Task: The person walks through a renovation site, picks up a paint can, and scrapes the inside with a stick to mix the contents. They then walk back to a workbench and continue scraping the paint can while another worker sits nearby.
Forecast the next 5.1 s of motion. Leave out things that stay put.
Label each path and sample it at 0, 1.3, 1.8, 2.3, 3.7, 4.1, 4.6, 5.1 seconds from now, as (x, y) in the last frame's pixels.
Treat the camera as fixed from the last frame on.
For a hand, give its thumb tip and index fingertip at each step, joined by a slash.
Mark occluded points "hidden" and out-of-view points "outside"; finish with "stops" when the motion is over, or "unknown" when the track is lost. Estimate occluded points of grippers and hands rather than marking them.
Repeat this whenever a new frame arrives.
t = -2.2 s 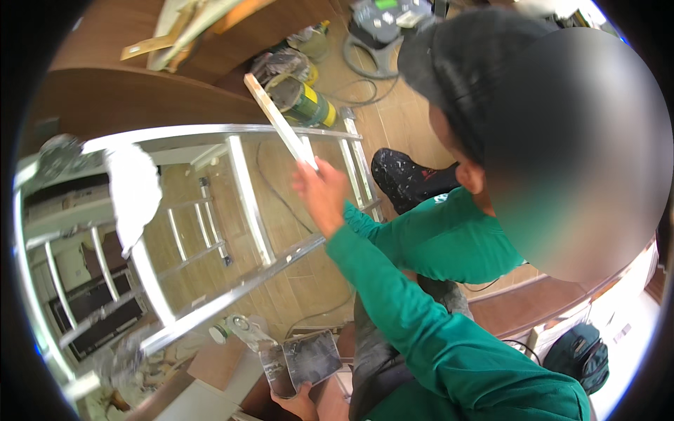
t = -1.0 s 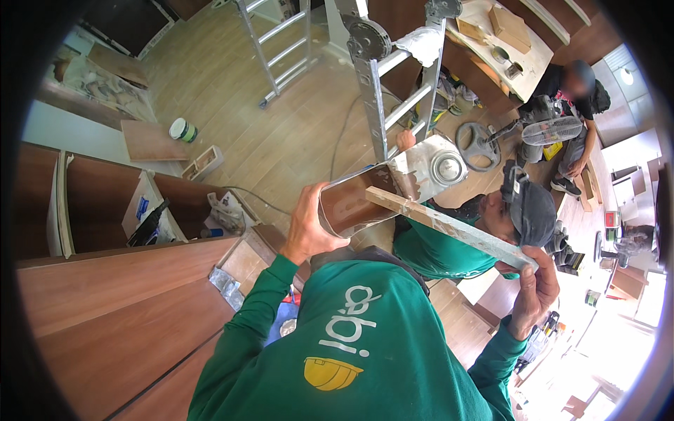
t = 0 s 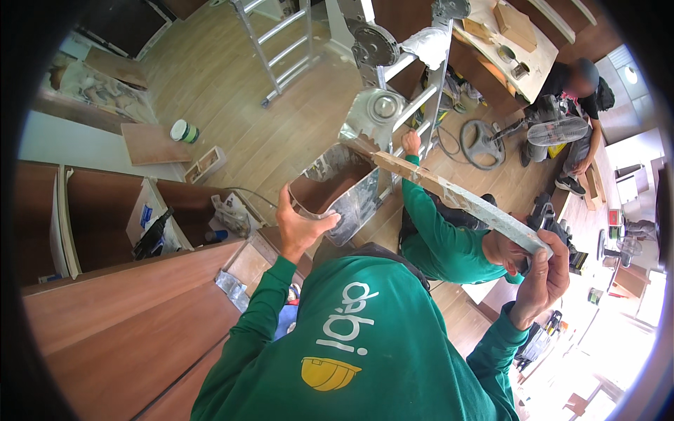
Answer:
open rectangular metal paint can: (339, 184) (329, 200) (268, 175) (216, 124) (182, 58) (177, 58) (179, 64) (212, 78)
paint-stained wooden stirring stick: (461, 200) (466, 237) (420, 223) (284, 107) (202, 28) (201, 34) (204, 36) (243, 56)
left hand: (335, 213)/(305, 181) (316, 236)/(283, 195) (264, 207)/(229, 178) (218, 163)/(188, 136) (177, 56)/(177, 46) (178, 47)/(183, 43) (188, 50)/(188, 47) (202, 67)/(202, 62)
right hand: (544, 249)/(542, 232) (551, 278)/(545, 265) (498, 210)/(486, 201) (267, 75)/(282, 74) (186, 46)/(188, 40) (189, 47)/(190, 42) (195, 50)/(190, 44) (226, 56)/(228, 47)

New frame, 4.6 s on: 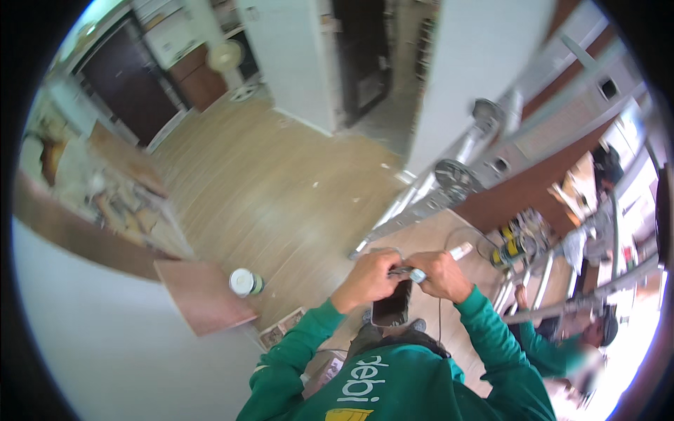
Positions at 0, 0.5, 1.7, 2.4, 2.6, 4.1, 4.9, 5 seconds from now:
open rectangular metal paint can: (392, 299) (388, 286) (451, 317) (528, 398) (543, 414) (607, 368) (607, 351) (606, 350)
paint-stained wooden stirring stick: (440, 262) (473, 286) (477, 401) outside outside hidden (621, 369) (621, 359)
left hand: (403, 275)/(398, 267) (361, 265)/(359, 257) (431, 307)/(432, 300) (525, 387)/(526, 383) (548, 402)/(548, 401) (619, 356)/(618, 356) (598, 362)/(596, 359) (596, 362)/(592, 360)
right hand: (416, 278)/(404, 265) (447, 280)/(443, 265) (479, 397)/(477, 400) outside outside unknown

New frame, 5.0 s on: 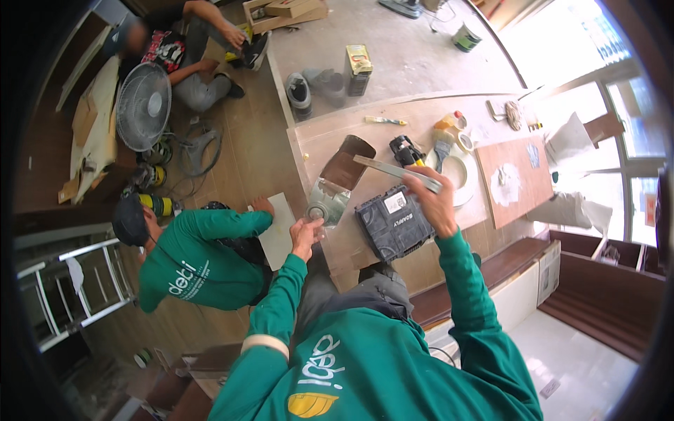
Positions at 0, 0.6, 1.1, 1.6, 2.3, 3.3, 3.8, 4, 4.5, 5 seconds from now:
paint-stained wooden stirring stick: (397, 172) (357, 177) (355, 171) (357, 162) (358, 162) (353, 187) (359, 160) (346, 174) (356, 158) (359, 158)
left hand: (320, 221)/(316, 218) (322, 367)/(330, 367) (312, 338)/(313, 339) (313, 341)/(314, 342) (312, 343)/(313, 344) (317, 343)/(319, 344) (318, 341)/(319, 342) (316, 340)/(317, 342) (318, 348)/(319, 348) (309, 299)/(304, 297)
right hand: (411, 178)/(409, 173) (357, 178)/(356, 169) (358, 171)/(357, 164) (354, 169)/(357, 160) (356, 171)/(357, 163) (353, 188)/(353, 179) (365, 162)/(364, 154) (352, 179)/(347, 172) (355, 162)/(359, 154) (352, 165)/(361, 159)

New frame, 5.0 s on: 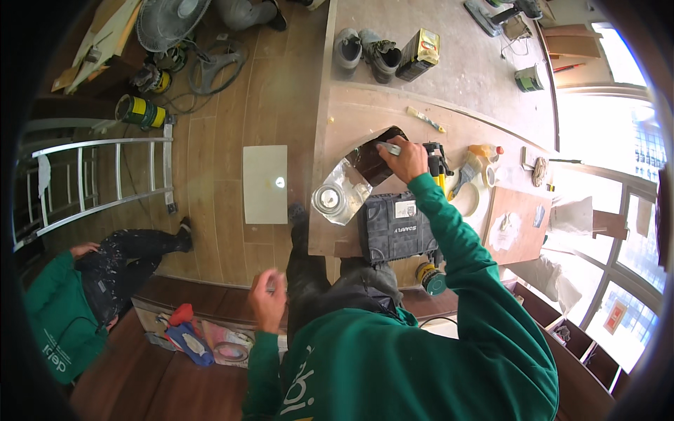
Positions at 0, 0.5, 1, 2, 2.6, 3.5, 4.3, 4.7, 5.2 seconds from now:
paint-stained wooden stirring stick: (389, 147) (381, 154) (366, 165) (364, 172) (363, 158) (360, 165) (362, 150) (374, 157) (366, 160)
left hand: (280, 279)/(276, 275) (351, 193)/(328, 162) (355, 204)/(332, 197) (357, 202)/(336, 197) stops
right hand: (379, 152)/(389, 149) (374, 158)/(384, 155) (364, 170)/(371, 161) (362, 174)/(363, 161) (357, 166)/(363, 155) (355, 168)/(358, 160) (356, 156)/(359, 145) (371, 165)/(369, 155) (362, 163)/(367, 154)

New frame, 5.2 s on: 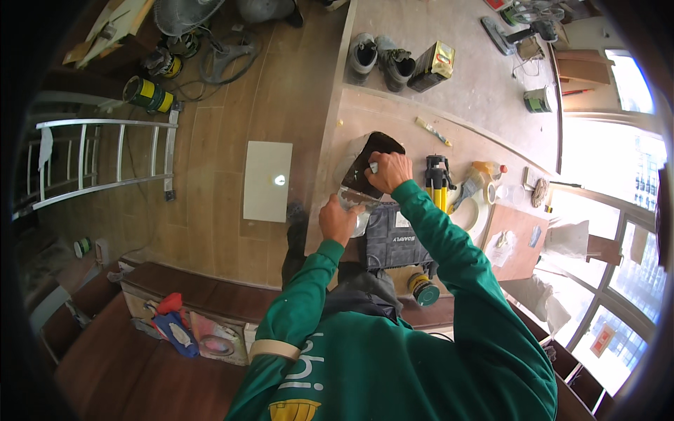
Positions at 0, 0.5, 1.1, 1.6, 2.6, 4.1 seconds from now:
paint-stained wooden stirring stick: (373, 167) (373, 179) (379, 163) (374, 177) (409, 163) (378, 167)
left hand: (363, 208)/(340, 203) (363, 207)/(342, 202) (361, 208)/(340, 202) (361, 207)/(340, 201) (364, 207)/(342, 202) (367, 198)/(351, 191)
right hand: (368, 169)/(374, 160) (372, 184)/(371, 172) (377, 171)/(370, 160) (382, 184)/(375, 176) (422, 170)/(419, 159) (388, 160)/(390, 156)

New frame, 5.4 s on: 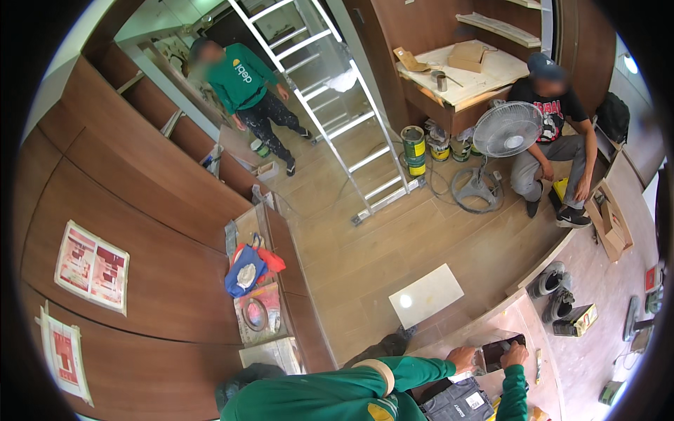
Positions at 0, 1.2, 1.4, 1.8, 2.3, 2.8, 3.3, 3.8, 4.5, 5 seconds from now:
paint-stained wooden stirring stick: (504, 347) (505, 348) (484, 358) hidden hidden hidden (482, 356) (487, 355) (493, 353) (504, 350)
right hand: (505, 353)/(511, 349) (502, 357)/(507, 353) (487, 368)/(492, 361) (491, 363)/(492, 360) (491, 358)/(490, 359) (491, 360)/(493, 359) (490, 361)/(490, 363) (497, 361)/(498, 359) (502, 361)/(502, 358) (505, 359)/(506, 356)

